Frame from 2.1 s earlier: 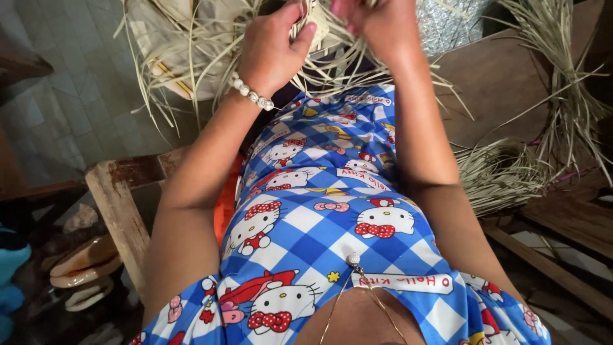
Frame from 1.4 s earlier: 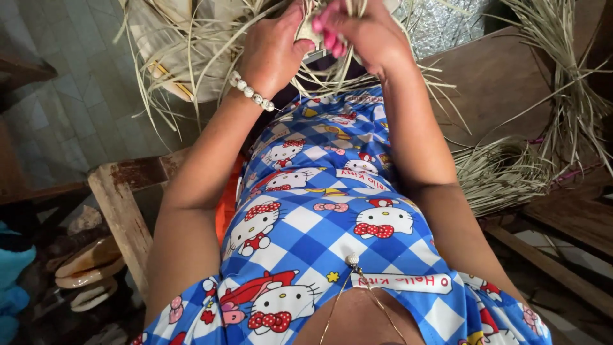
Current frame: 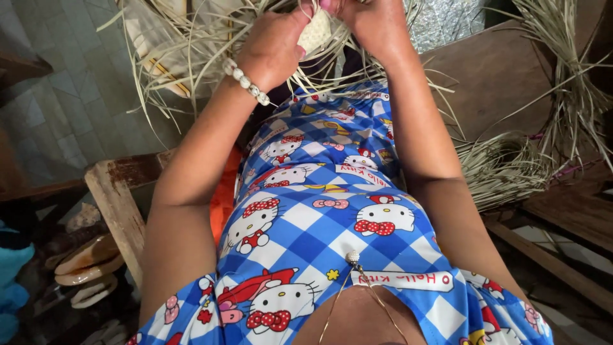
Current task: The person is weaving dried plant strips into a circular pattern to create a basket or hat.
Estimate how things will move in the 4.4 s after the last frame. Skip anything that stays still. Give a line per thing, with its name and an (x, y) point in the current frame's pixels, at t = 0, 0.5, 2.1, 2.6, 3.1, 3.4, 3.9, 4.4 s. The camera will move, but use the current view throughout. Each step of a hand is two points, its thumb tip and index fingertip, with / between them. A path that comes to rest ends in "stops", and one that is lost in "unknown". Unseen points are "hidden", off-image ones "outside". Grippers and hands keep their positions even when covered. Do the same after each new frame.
woven straw piece with loose strips: (314, 31) (317, 30) (319, 31) (323, 32) (325, 28) (328, 18) (302, 23) (289, 34)
left hand: (299, 52)/(307, 18) (312, 40)/(312, 16) (310, 50)/(307, 36) (307, 50)/(312, 31) (323, 1)/(296, 31) (330, 4)/(306, 25) unknown

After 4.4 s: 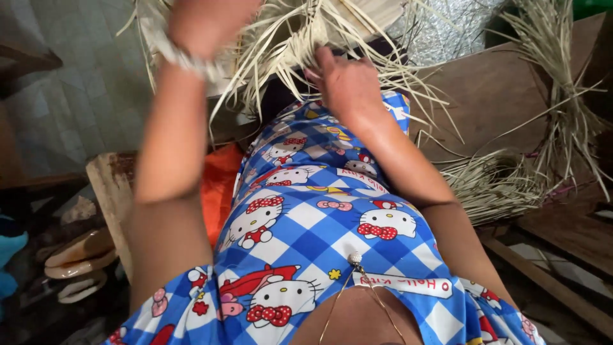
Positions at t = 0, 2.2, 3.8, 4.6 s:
woven straw piece with loose strips: (302, 43) (292, 48) (288, 53) (295, 46)
left hand: outside/(242, 10) (285, 24)/(287, 20) (279, 7)/(275, 26) (285, 49)/(284, 44)
right hand: (307, 70)/(318, 54) (306, 26)/(308, 29) (313, 35)/(304, 45) (321, 16)/(319, 27)

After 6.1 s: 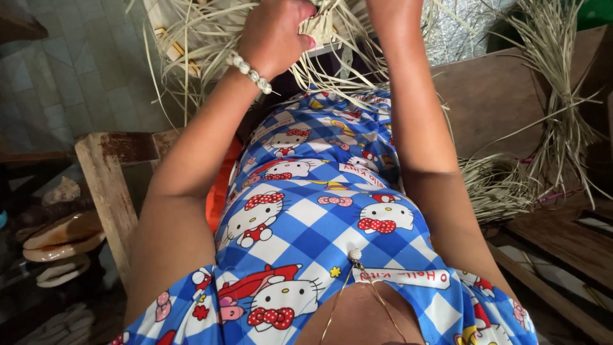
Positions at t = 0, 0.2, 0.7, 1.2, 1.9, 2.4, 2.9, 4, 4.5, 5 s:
woven straw piece with loose strips: (318, 29) (320, 27) (319, 36) (318, 35) (324, 32) (322, 38) (325, 40) (320, 38) (328, 15) (322, 19)
left hand: (314, 43)/(308, 27) (322, 41)/(313, 27) (320, 20)/(317, 34) (308, 31)/(297, 38) (320, 47)/(303, 43) (335, 44)/(311, 44) (339, 33)/(316, 48) (321, 44)/(318, 39) (320, 42)/(319, 35) (323, 31)/(321, 15)
right hand: outside outside/(334, 1) (318, 44)/(325, 54) (323, 16)/(318, 10) (337, 1)/(327, 4) (318, 25)/(319, 21) (338, 7)/(362, 8) (328, 32)/(321, 25) (335, 21)/(341, 24) (333, 12)/(329, 10)

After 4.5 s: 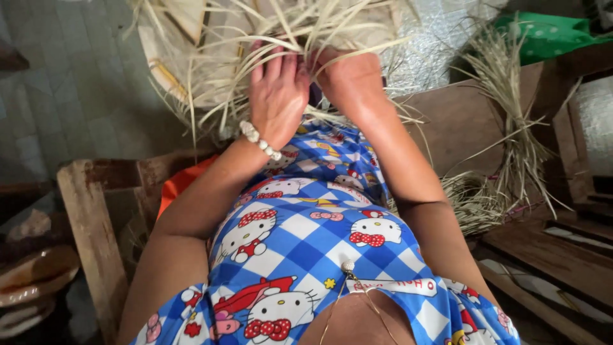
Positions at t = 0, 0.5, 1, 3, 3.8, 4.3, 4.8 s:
woven straw piece with loose strips: (308, 53) (303, 55) (301, 62) (283, 69) (287, 63) (273, 75) (273, 76)
left hand: (302, 75)/(301, 69) (304, 65)/(302, 52) (302, 61)/(302, 58) (157, 55)/(174, 50) (280, 51)/(278, 58) (216, 31)/(229, 24) unknown
right hand: (314, 57)/(319, 60) (312, 50)/(309, 49) (308, 52)/(306, 49) (291, 48)/(299, 54) (291, 62)/(292, 58) (285, 58)/(293, 65) (281, 65)/(288, 66)

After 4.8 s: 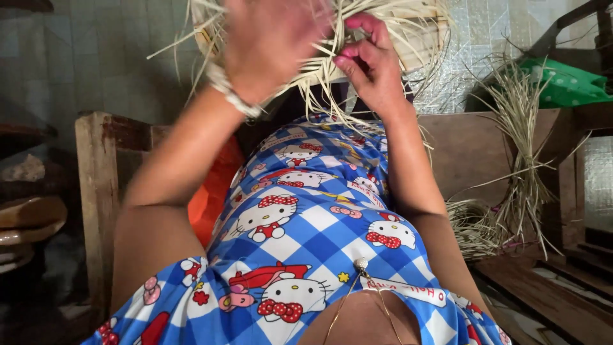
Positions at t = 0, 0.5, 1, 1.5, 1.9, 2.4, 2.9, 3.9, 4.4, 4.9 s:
woven straw piece with loose strips: (324, 67) (325, 68) (334, 64) (344, 66) (337, 74) (337, 73) (334, 77) (331, 82) (326, 81) (326, 80)
right hand: (335, 58)/(341, 60) (346, 54)/(346, 57) (337, 52)/(338, 47) (358, 47)/(351, 43) (342, 64)/(340, 61) (341, 51)/(344, 54) (339, 62)/(341, 66) (334, 65)/(339, 78) (339, 73)/(335, 71) (338, 70)/(338, 73)

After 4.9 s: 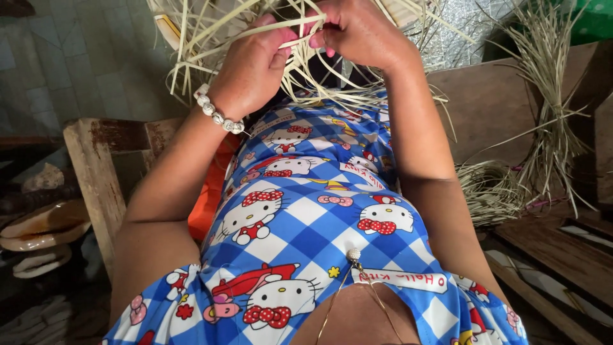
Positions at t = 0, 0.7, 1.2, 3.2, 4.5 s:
woven straw piece with loose strips: (303, 52) (303, 51) (310, 43) (309, 24) (316, 33)
left hand: (279, 50)/(298, 39) (300, 48)/(295, 46) (293, 37)/(293, 46) outside (305, 12)/(303, 16)
right hand: (316, 38)/(315, 42) (302, 46)/(302, 39) (307, 2)/(312, 15) (354, 34)/(340, 23) (344, 40)/(337, 27)

